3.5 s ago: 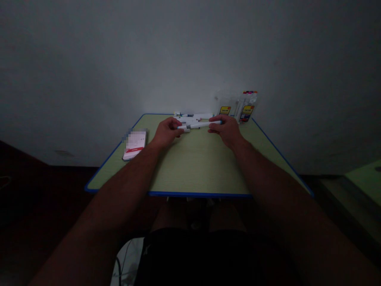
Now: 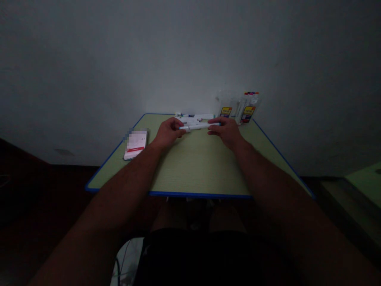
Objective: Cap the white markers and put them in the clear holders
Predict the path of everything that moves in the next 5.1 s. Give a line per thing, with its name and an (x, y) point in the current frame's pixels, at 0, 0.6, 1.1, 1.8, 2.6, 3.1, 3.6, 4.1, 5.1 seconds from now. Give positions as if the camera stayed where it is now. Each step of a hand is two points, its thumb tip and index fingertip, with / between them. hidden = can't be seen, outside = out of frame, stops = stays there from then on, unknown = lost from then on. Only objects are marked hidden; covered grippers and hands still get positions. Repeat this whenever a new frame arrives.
right hand: (207, 127)/(209, 122) (208, 124)/(214, 119) (210, 121)/(212, 117) (212, 118)/(211, 117) (211, 121)/(216, 119) (209, 125)/(214, 119) (208, 126)/(213, 120) (208, 125)/(212, 119) (209, 125)/(212, 124)

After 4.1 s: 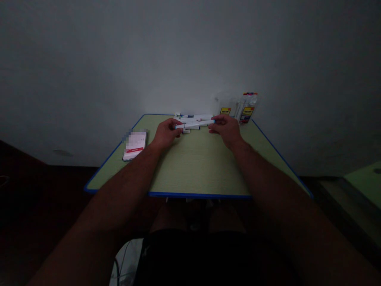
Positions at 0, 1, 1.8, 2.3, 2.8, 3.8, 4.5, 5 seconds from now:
white marker with blue end: (199, 123) (198, 127) (198, 126) (195, 127) (189, 128) (179, 139) (186, 140) (194, 132)
white marker cap with blue tip: (180, 126) (180, 129) (180, 127) (179, 125) (175, 121) (190, 126) (201, 132) (209, 127)
left hand: (182, 130)/(181, 125) (184, 132)/(183, 130) (187, 131)/(185, 127) (186, 130)/(185, 125) (185, 124)/(180, 124) (188, 128)/(187, 134) (190, 135)/(192, 135) (187, 135)/(188, 133)
right hand: (207, 125)/(211, 120) (209, 126)/(211, 124) (211, 126)/(212, 124) (207, 130)/(211, 128) (208, 130)/(208, 130) (204, 126)/(206, 128) (201, 128)/(203, 128) (212, 123)/(212, 123)

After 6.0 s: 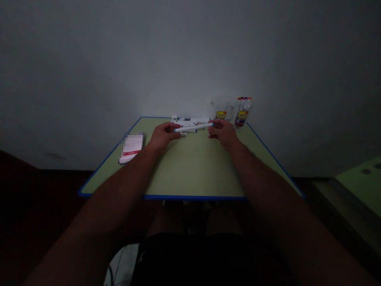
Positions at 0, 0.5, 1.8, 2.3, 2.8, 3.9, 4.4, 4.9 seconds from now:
white marker with blue end: (191, 128) (192, 127) (193, 129) (197, 128) (216, 115) (256, 95) (243, 110) hidden
white marker cap with blue tip: (208, 125) (208, 125) (208, 124) (211, 122) (227, 110) (269, 84) (250, 98) hidden
left hand: (181, 137)/(179, 127) (182, 135)/(179, 126) (181, 138)/(180, 132) (179, 139)/(182, 132) (183, 143)/(185, 139) (183, 144)/(184, 142) stops
right hand: (206, 128)/(209, 123) (206, 128)/(209, 123) (206, 126)/(211, 122) (210, 123)/(215, 119) (227, 110)/(231, 108) (272, 76)/(277, 71) (251, 97)/(252, 93) (246, 101)/(248, 99)

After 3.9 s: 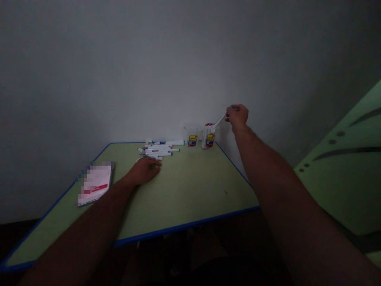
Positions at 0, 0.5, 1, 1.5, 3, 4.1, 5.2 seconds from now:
white marker with blue end: (219, 122) (211, 132) hidden hidden hidden hidden hidden
white marker cap with blue tip: (227, 114) (216, 123) hidden hidden hidden hidden hidden
right hand: (228, 109)/(230, 105) (216, 123)/(216, 119) (213, 126)/(214, 124) stops

